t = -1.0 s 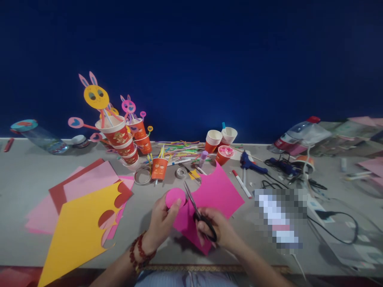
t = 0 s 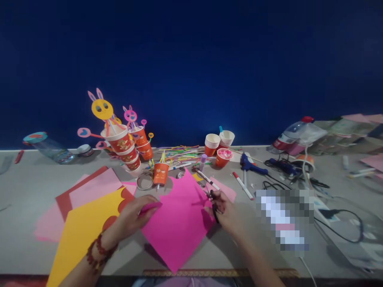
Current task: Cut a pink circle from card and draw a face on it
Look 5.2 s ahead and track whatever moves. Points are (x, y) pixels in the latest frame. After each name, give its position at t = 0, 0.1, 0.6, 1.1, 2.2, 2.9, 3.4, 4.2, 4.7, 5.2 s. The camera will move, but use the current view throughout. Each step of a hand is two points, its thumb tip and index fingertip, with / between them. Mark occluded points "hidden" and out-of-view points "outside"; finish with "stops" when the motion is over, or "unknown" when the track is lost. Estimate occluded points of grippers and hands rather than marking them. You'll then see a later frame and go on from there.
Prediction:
bright pink card sheet: (178, 219) (172, 219) (164, 233) (167, 231) (149, 222) stops
small pink card circle: (150, 206) (149, 198) hidden hidden (181, 201) (181, 199) (183, 207) (180, 206) stops
black-handled scissors: (212, 200) (207, 207) (204, 231) (206, 218) (209, 210) (201, 211) (199, 214) stops
left hand: (154, 205)/(160, 206) (154, 198)/(159, 199) (168, 196)/(169, 198) (180, 253)/(184, 254) (186, 201)/(182, 202) (183, 199)/(180, 197) (185, 208)/(184, 207) (179, 201)/(182, 201) (178, 202)/(181, 203) (179, 203)/(181, 204)
right hand: (204, 207)/(210, 197) (197, 214)/(206, 206) (200, 246)/(207, 238) (199, 229)/(206, 224) (210, 216)/(217, 215) (211, 221)/(212, 216) (189, 203)/(192, 206) (203, 191)/(202, 195) (207, 191)/(205, 191) (234, 148)/(231, 151)

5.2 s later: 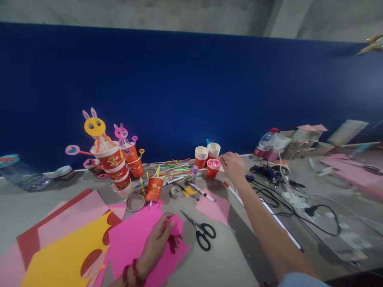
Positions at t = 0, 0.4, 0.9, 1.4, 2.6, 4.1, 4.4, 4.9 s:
small pink card circle: (175, 226) (175, 226) (175, 225) (175, 226) (173, 225) (163, 220) (166, 222) (166, 224)
black-handled scissors: (197, 226) (197, 226) (197, 226) (197, 226) (197, 226) (176, 225) stops
left hand: (174, 219)/(177, 221) (174, 219)/(177, 221) (174, 219)/(177, 222) (174, 218)/(178, 221) (175, 220)/(173, 224) (167, 215)/(166, 218) (170, 217)/(169, 219) (171, 218)/(169, 220)
right hand: (221, 158)/(220, 161) (213, 171)/(210, 170) (223, 167)/(224, 163) (220, 163)/(219, 163) (178, 216)/(184, 223) (177, 233)/(186, 234) (182, 231)/(188, 237) (183, 233)/(189, 238)

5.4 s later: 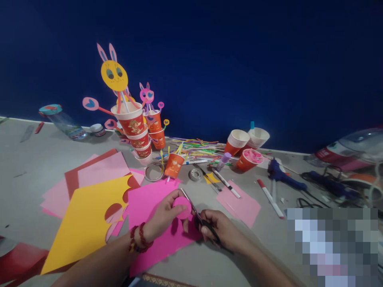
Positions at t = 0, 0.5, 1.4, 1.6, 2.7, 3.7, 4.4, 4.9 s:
small pink card circle: (182, 208) (183, 208) (197, 220) (199, 220) (207, 214) (201, 215) stops
black-handled scissors: (197, 215) (198, 215) (213, 207) (212, 206) (217, 201) (226, 223) stops
white marker with black band: (227, 184) (227, 184) (227, 184) (227, 184) (227, 184) (227, 184) (231, 186) (234, 192)
left hand: (189, 205)/(185, 205) (188, 205)/(186, 205) (200, 219)/(199, 217) (197, 214)/(199, 210) (186, 229)/(190, 203) (199, 217)/(200, 205) (197, 218)/(202, 203) (190, 216)/(196, 203)
right hand: (199, 227)/(206, 229) (195, 229)/(208, 230) (199, 221)/(206, 211) (199, 221)/(209, 213) (209, 206)/(215, 201) (238, 236)/(240, 232) (238, 194)/(240, 195) (246, 200)/(242, 200)

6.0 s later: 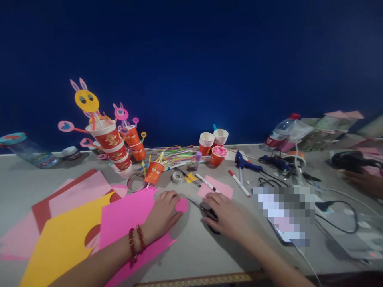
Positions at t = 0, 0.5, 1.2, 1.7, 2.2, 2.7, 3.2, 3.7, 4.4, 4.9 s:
small pink card circle: (181, 205) (181, 205) (181, 205) (181, 205) (181, 205) (181, 205) (181, 205) (181, 205) (181, 199) (180, 196)
black-handled scissors: (203, 209) (211, 203) (209, 196) stops
white marker with blue tip: (177, 165) (177, 165) (170, 164) (175, 159) (190, 198) (199, 221) (219, 214) (219, 211) (194, 193) (193, 192)
white marker cap: hidden hidden hidden hidden (172, 206) (177, 236) (172, 220) (170, 212) stops
left hand: (181, 211)/(183, 201) (184, 209)/(184, 198) (155, 184)/(152, 170) (154, 182)/(145, 167) (175, 207)/(174, 211) (177, 235)/(167, 259) (167, 216)/(176, 215) (166, 217)/(181, 212) (169, 214)/(181, 208) (168, 215)/(181, 208)
right hand: (207, 213)/(205, 202) (213, 202)/(210, 201) (170, 166)/(171, 161) (183, 159)/(182, 161) (178, 200)/(182, 200) (190, 205)/(194, 222) (204, 202)/(198, 198) (217, 203)/(207, 197) (188, 194)/(189, 198) (187, 196)/(189, 201)

